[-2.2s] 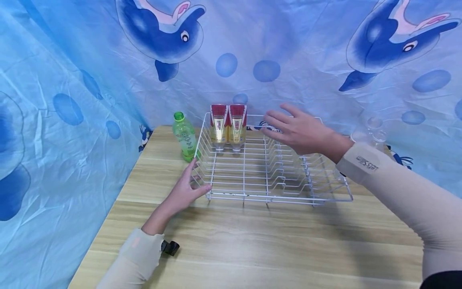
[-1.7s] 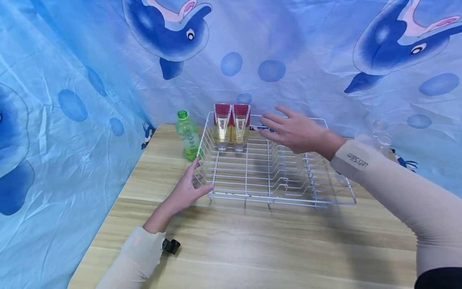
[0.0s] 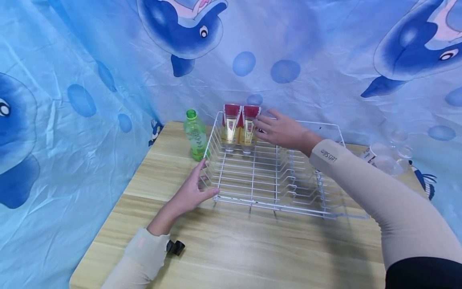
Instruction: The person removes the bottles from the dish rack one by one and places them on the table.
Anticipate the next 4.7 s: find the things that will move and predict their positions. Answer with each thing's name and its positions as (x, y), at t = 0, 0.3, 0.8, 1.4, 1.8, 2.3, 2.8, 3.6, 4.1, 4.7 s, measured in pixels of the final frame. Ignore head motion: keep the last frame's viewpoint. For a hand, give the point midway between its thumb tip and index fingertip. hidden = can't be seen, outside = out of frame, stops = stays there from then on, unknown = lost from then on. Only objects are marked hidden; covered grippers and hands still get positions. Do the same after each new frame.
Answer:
amber plastic bottle with red label: (250, 128) (250, 128) (248, 128) (250, 128) (250, 128) (250, 128) (249, 129) (258, 122) (265, 121) (271, 120)
left hand: (207, 173) (207, 173) (207, 173) (207, 172) (207, 172) (207, 173) (206, 173) (208, 172) (212, 171) (216, 161)
right hand: (261, 131) (255, 131) (248, 130) (248, 127) (248, 127) (248, 128) (247, 127) (256, 123) (264, 120) (269, 121)

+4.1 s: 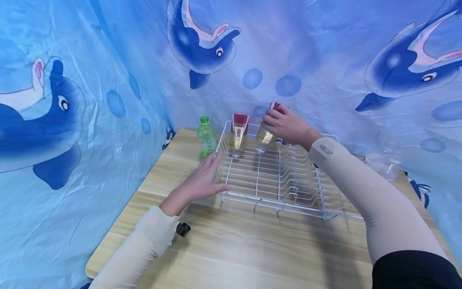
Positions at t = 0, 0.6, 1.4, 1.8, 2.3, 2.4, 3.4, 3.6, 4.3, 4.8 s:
amber plastic bottle with red label: (269, 128) (275, 127) (277, 131) (277, 133) (276, 134) (277, 134) (278, 139) (279, 139) (280, 137) (280, 134)
left hand: (222, 168) (226, 159) unknown
right hand: (268, 127) (273, 127) (276, 130) (275, 132) (276, 132) (276, 132) (278, 138) stops

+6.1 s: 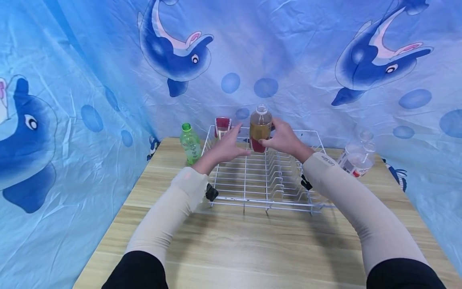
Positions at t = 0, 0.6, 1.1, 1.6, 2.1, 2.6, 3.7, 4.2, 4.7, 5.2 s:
amber plastic bottle with red label: (261, 130) (261, 129) (261, 131) (262, 134) (262, 138) (260, 137) (259, 136) (258, 134) (255, 133) (251, 133)
left hand: (243, 136) (247, 136) (252, 138) (256, 143) (256, 147) (254, 146) (252, 145) (252, 143) (249, 142) (245, 143)
right hand: (257, 132) (257, 133) (258, 135) (258, 138) (258, 141) (263, 143) (287, 152) (294, 156) (304, 163) (314, 169)

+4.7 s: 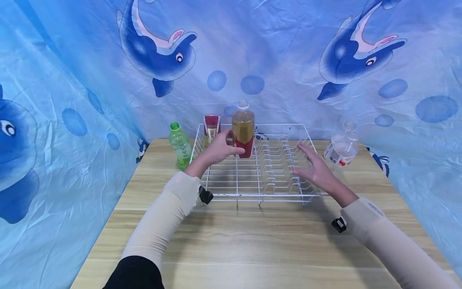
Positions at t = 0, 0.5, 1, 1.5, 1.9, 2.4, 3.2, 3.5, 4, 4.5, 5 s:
amber plastic bottle with red label: (243, 130) (240, 131) (233, 130) (227, 129) (222, 130) (213, 132) (195, 137) (191, 138) (181, 142) (171, 146) (167, 153)
left hand: (238, 140) (235, 140) (227, 139) (223, 139) (218, 140) (209, 141) (191, 145) (187, 146) (178, 150) (169, 154) (164, 159)
right hand: (292, 157) (302, 163) (311, 168) (316, 173) stops

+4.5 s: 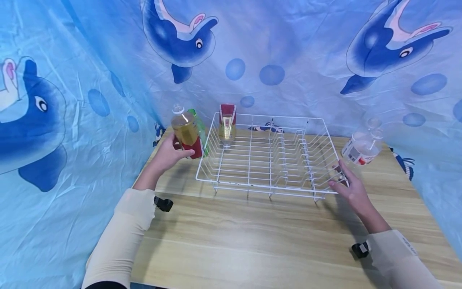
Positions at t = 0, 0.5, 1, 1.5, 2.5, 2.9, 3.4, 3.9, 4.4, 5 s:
amber plastic bottle with red label: (186, 133) (182, 140) (186, 147) (189, 150) (191, 150) (192, 150) stops
left hand: (184, 140) (179, 146) (181, 154) (183, 157) (184, 159) (182, 159) (173, 143) (176, 134) (182, 124) (199, 119)

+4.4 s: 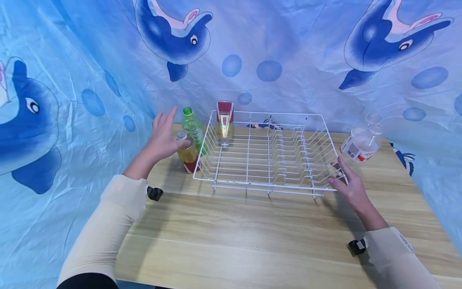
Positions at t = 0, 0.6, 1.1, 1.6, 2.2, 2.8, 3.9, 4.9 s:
left hand: (178, 123) (195, 117) (205, 115) (213, 111) (222, 108) (222, 112) (222, 125) (217, 129)
right hand: (333, 168) (333, 169) (333, 168) (334, 169) (334, 171) (334, 173) (336, 180) (336, 178)

